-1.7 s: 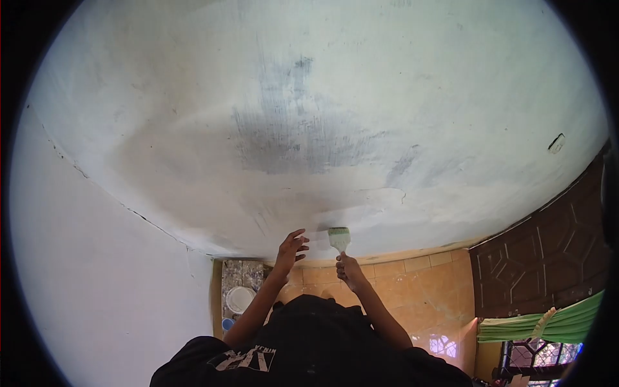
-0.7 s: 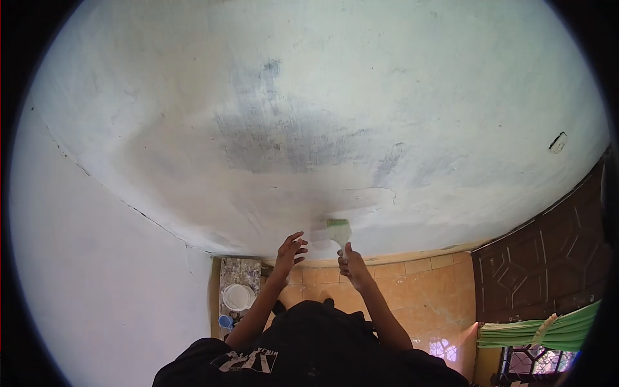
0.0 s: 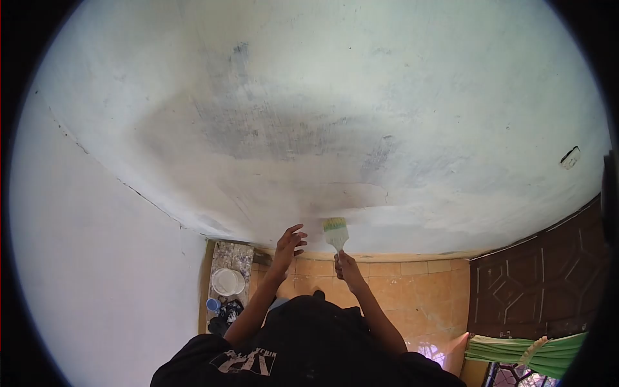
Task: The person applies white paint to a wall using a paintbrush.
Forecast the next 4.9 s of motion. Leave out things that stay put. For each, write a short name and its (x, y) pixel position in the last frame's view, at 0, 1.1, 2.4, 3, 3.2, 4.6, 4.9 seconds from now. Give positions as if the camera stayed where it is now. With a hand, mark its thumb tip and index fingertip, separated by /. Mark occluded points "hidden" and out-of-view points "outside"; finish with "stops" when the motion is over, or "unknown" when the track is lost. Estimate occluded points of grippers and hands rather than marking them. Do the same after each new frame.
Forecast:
wide paintbrush with green and yellow bristles: (337, 235) (331, 243) (347, 220) (350, 234) (353, 233) (356, 225) (391, 202)
right hand: (341, 251)/(338, 262) (337, 253)/(331, 262) (352, 240)/(344, 253) (352, 248)/(345, 259) (357, 245)/(349, 253) (362, 239)/(354, 250) (393, 228)/(382, 245)

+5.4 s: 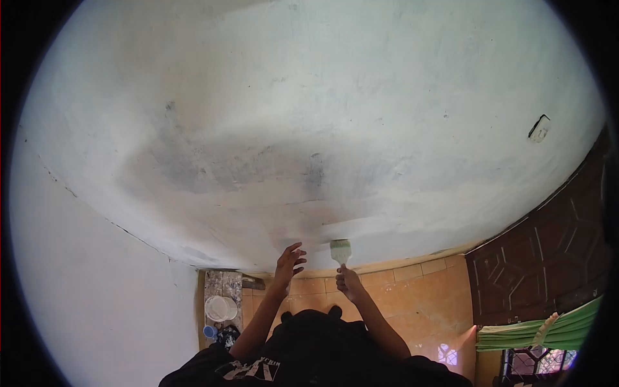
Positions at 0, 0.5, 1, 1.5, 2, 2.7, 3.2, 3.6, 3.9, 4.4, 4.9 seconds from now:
wide paintbrush with green and yellow bristles: (340, 253) (359, 210) (347, 250) (362, 215) (350, 241) (321, 263) (316, 214) (305, 260) (295, 239) (309, 238) (277, 210)
left hand: (298, 251)/(302, 245) (310, 250)/(312, 243) (314, 252)/(315, 246) (318, 249)/(319, 241) (307, 255)/(308, 248) (281, 249)/(280, 239) (273, 251)/(273, 241) (262, 260)/(264, 251) (260, 261)/(262, 252) (261, 256)/(263, 246) (245, 249)/(245, 237)
right hand: (344, 264)/(340, 272) (363, 236)/(357, 252) (351, 261)/(346, 269) (365, 236)/(362, 250) (355, 253)/(352, 263) (325, 273)/(322, 283) (315, 237)/(314, 254) (307, 269)/(305, 279) (303, 253)/(299, 267) (308, 255)/(302, 261) (282, 242)/(278, 254)

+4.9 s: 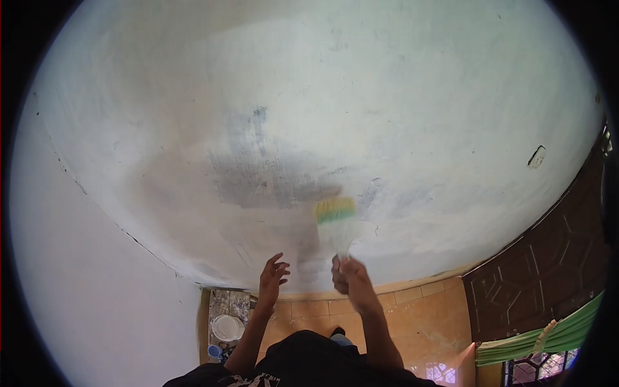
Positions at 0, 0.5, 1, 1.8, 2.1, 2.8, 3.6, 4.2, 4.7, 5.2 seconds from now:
wide paintbrush with green and yellow bristles: (338, 226) (333, 262) (374, 223) (364, 250) (395, 210) (381, 247) (375, 266) (404, 230) (396, 251) (406, 234)
left hand: (284, 266)/(281, 255) (293, 272)/(278, 249) (307, 276)/(298, 256) (317, 279)/(310, 264) (330, 277)/(323, 261) (335, 269)/(325, 256) (350, 262)/(339, 250) (364, 256)/(353, 244) (361, 262)/(351, 253) (360, 267)/(352, 257)
right hand: (343, 256)/(336, 268) (335, 279)/(329, 288) (376, 251)/(365, 263) (373, 264)/(363, 277) (400, 237)/(390, 253) (388, 265)/(380, 276) (379, 278)/(376, 286) (406, 250)/(400, 262) (402, 266)/(398, 276) (407, 250)/(403, 266)

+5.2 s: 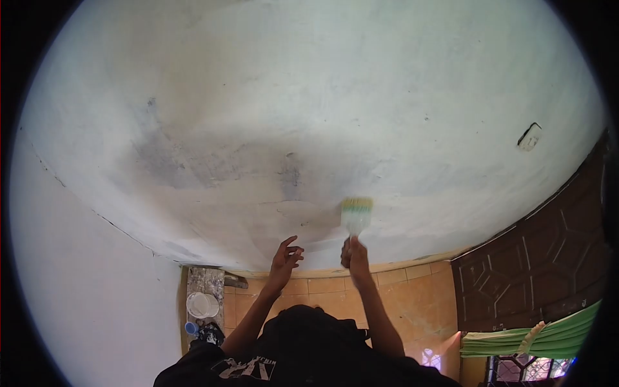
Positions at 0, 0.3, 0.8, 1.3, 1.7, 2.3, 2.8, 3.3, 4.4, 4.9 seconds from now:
wide paintbrush with green and yellow bristles: (356, 217) (344, 250) (388, 194) (344, 255) (383, 211) (350, 251) (382, 196) (350, 248) (363, 235) (375, 215)
left hand: (300, 251)/(296, 239) (293, 256)/(291, 244) (297, 263)/(297, 251) (281, 262)/(280, 252) (311, 254)/(309, 242) (315, 248)/(307, 233) (318, 242)/(307, 226) (315, 241)/(304, 224) (325, 243)/(313, 226) (328, 245)/(316, 227)
right hand: (355, 235)/(351, 253) (345, 263)/(339, 271) (385, 224)/(375, 240) (347, 266)/(340, 274) (384, 241)/(375, 256) (354, 265)/(350, 275) (387, 223)/(378, 240) (355, 261)/(352, 272) (368, 253)/(365, 264) (376, 236)/(369, 247)

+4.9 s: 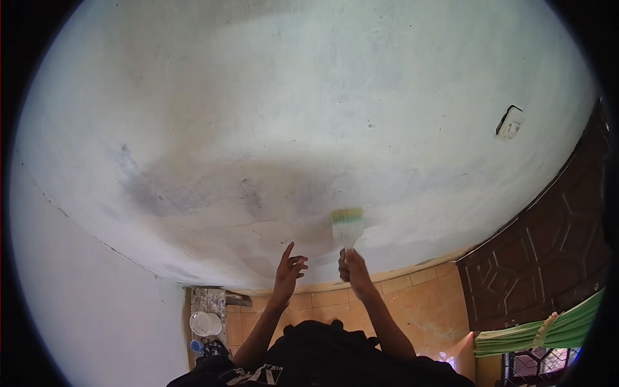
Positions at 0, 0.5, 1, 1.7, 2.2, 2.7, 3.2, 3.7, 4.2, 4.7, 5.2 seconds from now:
wide paintbrush with green and yellow bristles: (347, 228) (350, 248) (366, 233) (380, 219) (360, 261) (380, 216) (359, 254) (364, 217) (345, 252) (345, 238) (341, 242)
left hand: (303, 261)/(293, 245) (306, 263)/(295, 248) (322, 263)/(311, 249) (333, 263)/(319, 250) (330, 265)/(318, 252) (334, 263)/(321, 250) (320, 262)/(308, 250) (322, 259)/(310, 246) (309, 259)/(299, 245) (302, 258)/(292, 245) (301, 259)/(292, 246)
right hand: (349, 249)/(344, 261) (354, 264)/(350, 275) (368, 252)/(364, 264) (386, 245)/(381, 260) (364, 274)/(361, 282) (386, 241)/(381, 256) (364, 265)/(360, 275) (369, 240)/(364, 254) (351, 269)/(347, 279) (349, 256)/(344, 268) (349, 264)/(343, 276)

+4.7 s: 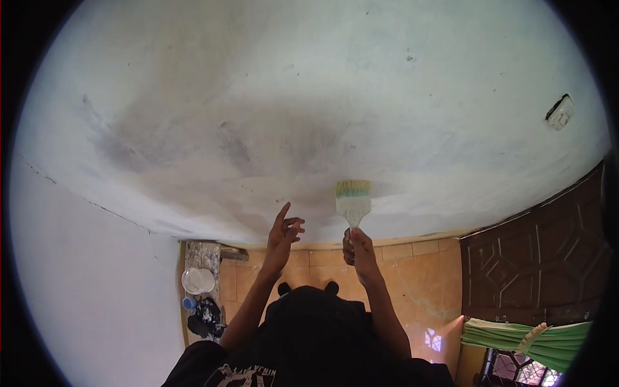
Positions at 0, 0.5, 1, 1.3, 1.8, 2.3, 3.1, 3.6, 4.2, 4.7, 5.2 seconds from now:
wide paintbrush with green and yellow bristles: (353, 204) (348, 210) (338, 227) (340, 217) (349, 208) (334, 212) (327, 223) (344, 204) (332, 218) (334, 217) (329, 213)
left hand: (298, 223)/(289, 205) (297, 225)/(289, 207) (293, 230)/(286, 211) (292, 231)/(285, 212) (289, 232)/(282, 215) (285, 236)/(280, 218) (284, 230)/(279, 213) (287, 231)/(281, 213) (284, 237)/(278, 220) (291, 230)/(289, 216) (289, 232)/(290, 219)
right hand: (355, 227)/(348, 241) (354, 239)/(346, 253) (342, 246)/(337, 257) (345, 239)/(337, 250) (347, 234)/(339, 244) (339, 240)/(329, 252) (330, 240)/(324, 249) (347, 229)/(340, 241) (340, 235)/(332, 249) (335, 237)/(331, 249) (334, 235)/(328, 250)

